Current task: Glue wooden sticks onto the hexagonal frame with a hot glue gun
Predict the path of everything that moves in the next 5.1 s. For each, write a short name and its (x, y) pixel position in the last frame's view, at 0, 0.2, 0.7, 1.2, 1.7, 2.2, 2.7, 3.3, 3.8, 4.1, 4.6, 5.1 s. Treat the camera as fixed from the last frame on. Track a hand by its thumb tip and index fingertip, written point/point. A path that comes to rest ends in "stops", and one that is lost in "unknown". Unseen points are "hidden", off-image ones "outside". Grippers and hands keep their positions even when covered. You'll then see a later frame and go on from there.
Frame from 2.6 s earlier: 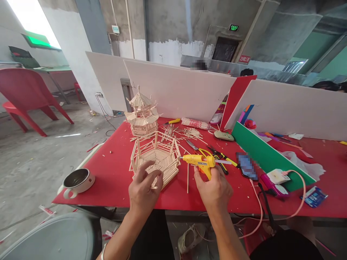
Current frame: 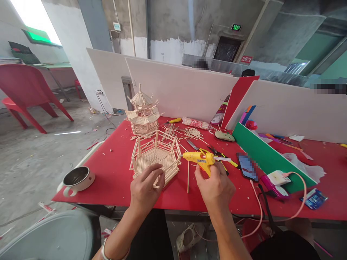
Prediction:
yellow hot glue gun: (202, 159) (202, 159) (202, 159) (202, 159) (203, 161) (202, 161) (202, 161) (204, 161) (200, 170) (206, 177) (203, 177) (184, 171)
thin wooden stick: (169, 165) (169, 165) (169, 166) (169, 166) (170, 167) (169, 167) (169, 167) (170, 166) (165, 169) (166, 171) (165, 171) (159, 171)
left hand: (162, 174)/(165, 174) (162, 174)/(164, 174) (162, 174)/(164, 174) (162, 174)/(164, 174) (162, 174)/(164, 174) (161, 176)/(164, 176) (162, 175)/(164, 176) (163, 175)/(166, 176) (163, 172)/(164, 174) (163, 171)/(164, 172) (164, 170)/(165, 170) (161, 173)/(157, 154)
right hand: (201, 165)/(208, 164) (202, 165)/(208, 163) (202, 165)/(207, 163) (201, 164)/(208, 163) (205, 167)/(210, 165) (206, 168)/(208, 165) (206, 168)/(209, 165) (206, 168)/(211, 162) (202, 175)/(206, 171) (204, 182)/(210, 181) (202, 183)/(208, 182) (189, 175)/(191, 170)

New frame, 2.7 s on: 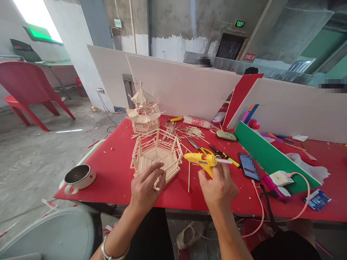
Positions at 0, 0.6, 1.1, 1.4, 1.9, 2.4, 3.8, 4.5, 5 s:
yellow hot glue gun: (204, 160) (205, 160) (201, 169) (207, 177) (204, 177) (185, 171) (184, 170) (201, 167) (211, 169)
thin wooden stick: (170, 166) (171, 165) (166, 168) (166, 170) (165, 170) (160, 170) (160, 170) (166, 168) (167, 167)
left hand: (162, 174)/(165, 175) (164, 174)/(167, 175) (164, 171)/(165, 173) (164, 170)/(165, 171) (165, 169)/(165, 169) (162, 172)/(158, 153) stops
right hand: (208, 167)/(211, 164) (207, 167)/(212, 162) (203, 175)/(207, 171) (205, 181)/(211, 181) (203, 182)/(209, 182) (190, 174)/(193, 169) (191, 175)/(191, 169) (198, 172)/(206, 168) (206, 175)/(215, 173)

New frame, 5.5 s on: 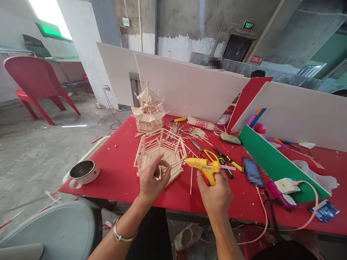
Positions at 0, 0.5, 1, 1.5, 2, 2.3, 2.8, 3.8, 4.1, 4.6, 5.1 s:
yellow hot glue gun: (205, 167) (205, 167) (205, 167) (207, 167) (208, 167) (207, 166) (211, 168) (212, 173) (213, 174) (210, 165) (210, 163)
thin wooden stick: (172, 166) (172, 166) (172, 166) (172, 166) (173, 166) (175, 164) (180, 160) stops
left hand: (168, 169)/(163, 154) (168, 169)/(163, 154) (167, 169)/(162, 154) (167, 170)/(162, 154) (172, 166)/(169, 162) (175, 165)/(171, 163) (183, 162)/(174, 162) (180, 162)/(173, 163) (179, 162)/(174, 164) (178, 162)/(173, 163) (177, 161)/(173, 164)
right hand: (200, 171)/(210, 172) (200, 171)/(209, 171) (200, 171)/(210, 170) (201, 171)/(211, 171) (203, 171)/(213, 169) (203, 172)/(211, 171) (209, 174)/(216, 174) (211, 180)/(216, 179) (212, 180)/(216, 179) (207, 171)/(214, 171) (204, 169)/(212, 169)

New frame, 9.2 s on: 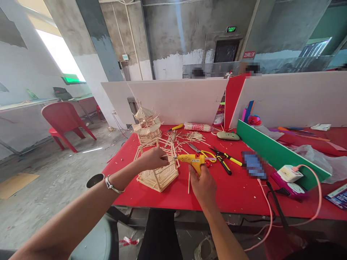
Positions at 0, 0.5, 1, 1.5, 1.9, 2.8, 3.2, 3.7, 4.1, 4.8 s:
yellow hot glue gun: (194, 160) (194, 160) (194, 160) (194, 162) (198, 163) (193, 157) (193, 155) (186, 149) (183, 144) (181, 143)
left hand: (166, 163)/(162, 166) (165, 163)/(162, 166) (166, 163)/(163, 166) (166, 163)/(163, 166) (165, 163)/(162, 166) (170, 164)/(171, 160) (171, 163)/(172, 161) (171, 163)/(171, 161) stops
right hand: (190, 166)/(196, 167) (190, 166)/(196, 166) (191, 166)/(196, 167) (191, 167)/(195, 169) (194, 168)/(198, 169) (193, 164)/(198, 160) (191, 161)/(198, 158) (186, 155)/(193, 149) (184, 150)/(190, 145) (182, 149)/(190, 145)

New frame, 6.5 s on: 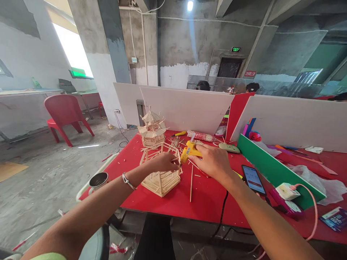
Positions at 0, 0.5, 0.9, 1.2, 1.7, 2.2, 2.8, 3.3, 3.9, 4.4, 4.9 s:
yellow hot glue gun: (190, 150) (190, 150) (190, 150) (190, 150) (190, 150) (190, 150) (190, 150) (201, 148) (211, 191) (217, 195) (225, 197)
hexagonal wooden stick frame: (160, 172) (160, 172) (160, 172) (160, 172) (160, 172) (160, 172) (160, 172) (160, 172) (160, 172) (168, 173) (176, 173)
right hand: (190, 155)/(197, 153) (190, 155)/(197, 153) (191, 156)/(198, 153) (191, 156)/(197, 152) (191, 155)/(197, 153) (190, 156)/(197, 153) (190, 156)/(197, 152) (201, 153)/(208, 151) (212, 194)/(210, 198) (218, 199)/(214, 202) (226, 204)/(221, 205)

